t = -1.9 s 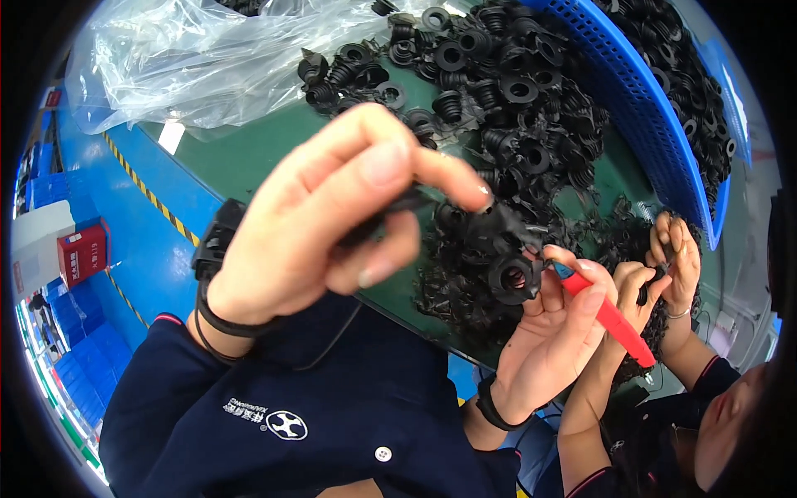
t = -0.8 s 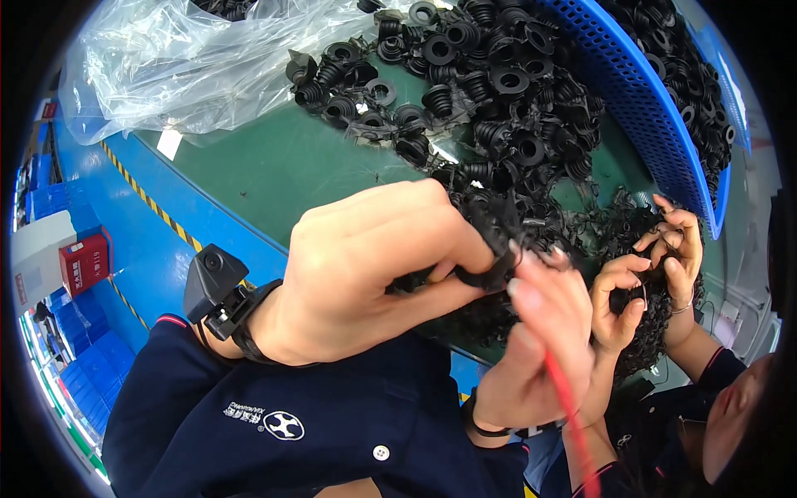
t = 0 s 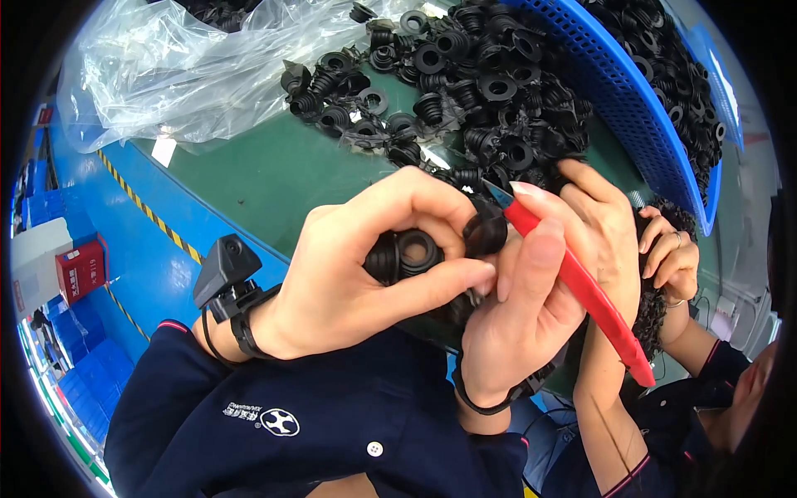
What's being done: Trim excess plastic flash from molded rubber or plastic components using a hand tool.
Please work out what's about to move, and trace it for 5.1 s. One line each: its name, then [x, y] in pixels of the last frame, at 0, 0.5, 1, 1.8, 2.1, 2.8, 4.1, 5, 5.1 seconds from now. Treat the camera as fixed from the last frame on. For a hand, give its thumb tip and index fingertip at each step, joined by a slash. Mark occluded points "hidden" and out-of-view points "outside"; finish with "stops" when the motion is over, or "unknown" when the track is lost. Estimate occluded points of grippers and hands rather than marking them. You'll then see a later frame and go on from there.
red trimming knife: [580, 281] [586, 271] [585, 312] [598, 309] [585, 304] [573, 297] [624, 245] [568, 374] [521, 403]
black ribbed rubber boot: [402, 255] [384, 257] [363, 259] [506, 258] [457, 289] hidden hidden hidden hidden
black ribbed rubber boot: [486, 229] [503, 243] [488, 215] [630, 242] [616, 265] [683, 14] hidden hidden hidden
black ribbed rubber boot: hidden hidden hidden hidden hidden hidden [520, 257] [483, 264] [489, 269]
left hand: [479, 276]/[465, 235] [461, 278]/[474, 252] [449, 193]/[462, 212] [627, 120]/[596, 201] [615, 136]/[591, 233] [685, 13]/[664, 5] [470, 301]/[485, 257] [449, 297]/[449, 265] [454, 298]/[453, 273]
right hand: [534, 232]/[522, 195] [543, 207]/[536, 165] [580, 293]/[530, 258] [570, 277]/[542, 255] [547, 271]/[516, 253] [524, 268]/[503, 249] [648, 212]/[598, 156] [511, 356]/[510, 290] [522, 307]/[521, 270]

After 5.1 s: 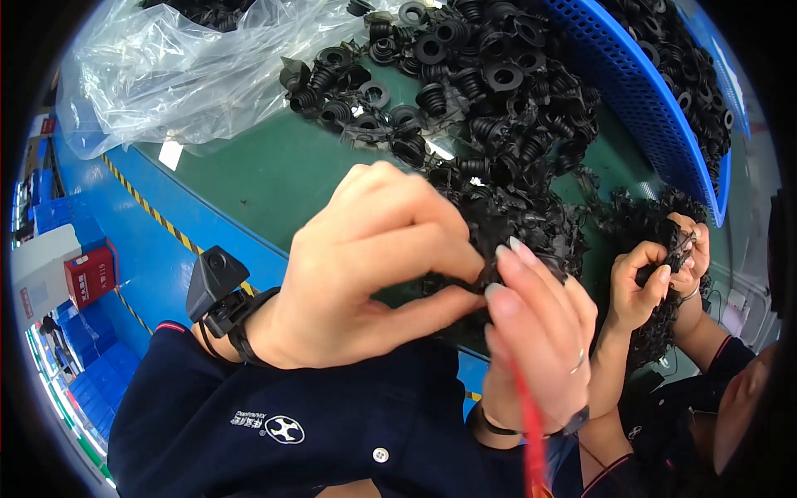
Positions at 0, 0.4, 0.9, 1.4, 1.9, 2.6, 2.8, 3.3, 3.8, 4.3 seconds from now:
red trimming knife: [528, 405] [613, 290] [602, 280] [590, 309] [595, 333] [623, 292] [623, 272] [629, 275] [636, 255] [642, 265]
black ribbed rubber boot: [493, 264] [493, 243] [519, 262] [494, 218] [498, 220] [474, 239] [449, 247] [522, 241] [472, 278] [398, 221]
left hand: [457, 295]/[455, 268] [464, 293]/[468, 243] [462, 294]/[496, 275] [442, 252]/[447, 223] [449, 254]/[462, 216] [407, 150]/[439, 227] [396, 141]/[430, 228] [505, 234]/[507, 251] [430, 170]/[453, 270] [480, 249]/[492, 209]
right hand: [528, 303]/[527, 264] [584, 245]/[550, 211] [581, 229]/[537, 183] [598, 316]/[536, 256] [584, 329]/[548, 259] [632, 281]/[595, 241] [643, 268]/[599, 232] [583, 180]/[571, 143] [638, 214]/[594, 179] [665, 254]/[617, 198]

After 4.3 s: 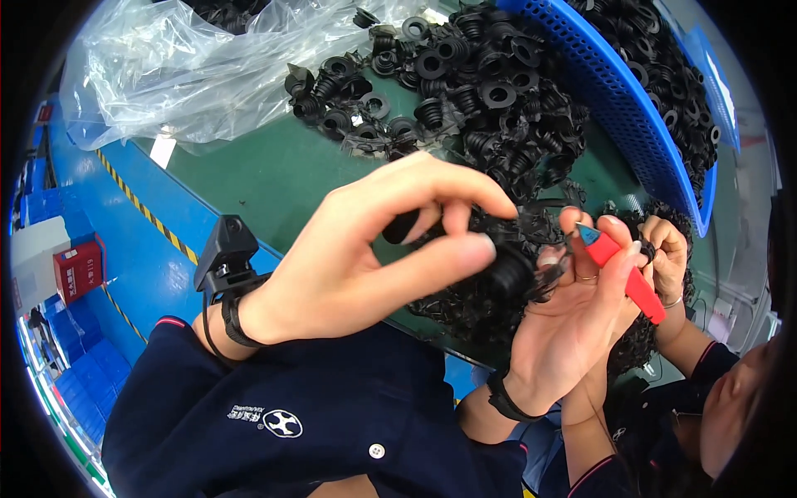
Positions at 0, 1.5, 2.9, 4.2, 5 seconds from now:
red trimming knife: [624, 271] [603, 290] [605, 285] [637, 261] [611, 361]
black ribbed rubber boot: [401, 225] hidden [313, 221] hidden [408, 253]
black ribbed rubber boot: [508, 270] [535, 286] [372, 179] hidden hidden
left hand: [476, 254]/[487, 218] [512, 274]/[495, 262] [351, 149]/[397, 190] [475, 284]/[464, 197] [474, 292]/[483, 258]
right hand: [645, 261]/[602, 211] [615, 279]/[576, 246] [623, 279]/[590, 249] [659, 277]/[641, 205] [578, 332]/[588, 285]

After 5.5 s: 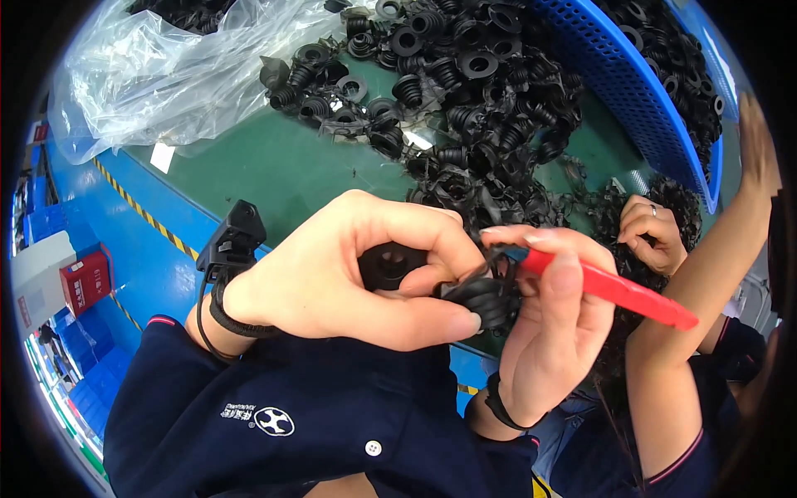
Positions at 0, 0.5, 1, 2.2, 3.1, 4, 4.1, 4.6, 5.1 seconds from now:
red trimming knife: [603, 285] [616, 284] [624, 312] [607, 320] [620, 326] [531, 389] [543, 400] [616, 315] [608, 302]
black ribbed rubber boot: [390, 265] [374, 223] [356, 176] [357, 237] hidden hidden hidden hidden hidden
black ribbed rubber boot: [483, 299] [508, 239] [478, 178] [492, 205] [413, 228] [396, 250] [400, 285] [388, 245] [376, 258]
black ribbed rubber boot: hidden hidden hidden hidden [516, 284] [487, 236] [509, 272] [514, 260] [499, 262]
left hand: [459, 334]/[466, 304] [451, 283]/[469, 215] [438, 176]/[447, 152] [413, 98]/[439, 212] [472, 304]/[487, 250] [454, 268]/[455, 244] [468, 310]/[466, 291] [471, 317]/[477, 271] [445, 291]/[466, 263]
right hand: [570, 261]/[535, 240] [604, 256]/[575, 223] [620, 300]/[592, 270] [584, 293]/[557, 265] [616, 314]/[577, 254] [482, 328]/[501, 275] [530, 272]/[537, 254] [621, 285]/[581, 206] [548, 206]/[547, 174]

